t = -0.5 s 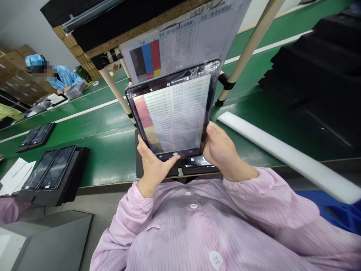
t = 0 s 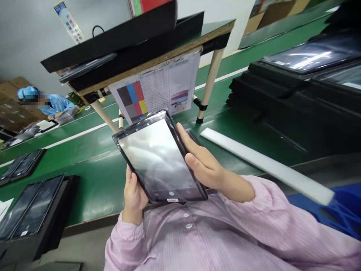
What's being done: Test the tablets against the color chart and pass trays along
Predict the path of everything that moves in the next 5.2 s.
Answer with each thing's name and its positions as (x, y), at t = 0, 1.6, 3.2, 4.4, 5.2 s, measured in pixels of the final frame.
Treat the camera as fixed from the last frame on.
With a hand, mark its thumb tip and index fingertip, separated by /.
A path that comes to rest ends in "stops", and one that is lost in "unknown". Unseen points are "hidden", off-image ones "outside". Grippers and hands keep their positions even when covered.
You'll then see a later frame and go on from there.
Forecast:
black tablet in clear film: (160, 158) (147, 169) stops
black tablet in clear film: (193, 137) (200, 150) (163, 137) (190, 160) (189, 159)
left hand: (134, 170)/(129, 158) (186, 168)/(170, 153) (172, 174)/(135, 160) (187, 179)/(173, 159) (146, 173)/(144, 166)
right hand: (183, 154)/(180, 125) (215, 142)/(217, 129) (189, 137)/(172, 141) (207, 134)/(205, 127) (208, 157)/(202, 159)

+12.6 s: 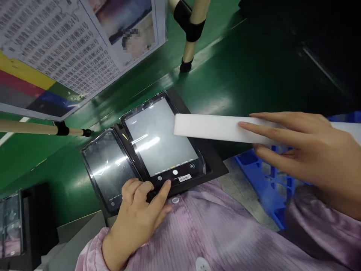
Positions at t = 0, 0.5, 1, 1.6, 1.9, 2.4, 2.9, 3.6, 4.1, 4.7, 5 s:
black tablet in clear film: (109, 169) (109, 169) (109, 169) (109, 169) (108, 173) (89, 173) (94, 157) (96, 189) (104, 194) (79, 219) (79, 219)
black tablet in clear film: (160, 142) (160, 142) (160, 142) (160, 142) (160, 142) (160, 142) (160, 142) (160, 142) (160, 142) (160, 142) (172, 140)
long white foam strip: (259, 130) (257, 124) (255, 120) stops
left hand: (166, 201)/(168, 184) (135, 212)/(137, 198) (134, 208)/(128, 193) (92, 201)/(85, 185) (79, 204)/(87, 183) (53, 258)/(52, 216) (123, 208)/(41, 224) (61, 239)/(49, 207) (68, 237)/(60, 208) (120, 195)/(108, 175) (171, 186)/(152, 158)

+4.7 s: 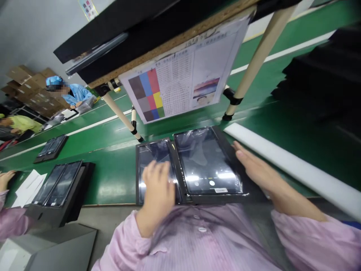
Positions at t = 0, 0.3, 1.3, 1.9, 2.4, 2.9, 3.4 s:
black tablet in clear film: (206, 162) (215, 159) (178, 139) (178, 139) (175, 150) (198, 166) (215, 165)
left hand: (169, 179)/(164, 162) (212, 188)/(198, 164) (181, 176)/(143, 157) (184, 176)/(144, 158) (144, 180)/(143, 161) (163, 173)/(156, 158) (189, 179)/(180, 160)
right hand: (235, 149)/(233, 141) (235, 146)/(229, 137) (210, 142)/(189, 140) (211, 142)/(189, 140) (218, 146)/(188, 144) (248, 153)/(241, 112) unknown

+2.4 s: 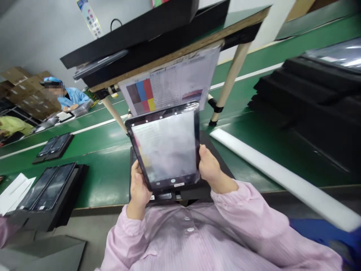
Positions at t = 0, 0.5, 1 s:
black tablet in clear film: (166, 148) (189, 160) (201, 163)
left hand: (138, 174)/(138, 159) (155, 168)/(150, 156) (179, 175)/(172, 159)
right hand: (201, 143)/(178, 144) (220, 146)/(216, 116) unknown

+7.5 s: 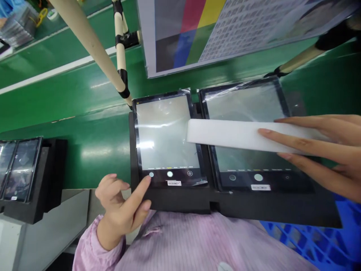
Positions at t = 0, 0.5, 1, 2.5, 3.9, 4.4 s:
long white foam strip: (259, 136) (287, 141) (323, 148) outside outside hidden
left hand: (146, 196)/(151, 174) (132, 202)/(139, 193) (217, 213)/(224, 198) (196, 201)/(202, 186) (229, 197)/(257, 208) (215, 206)/(223, 198)

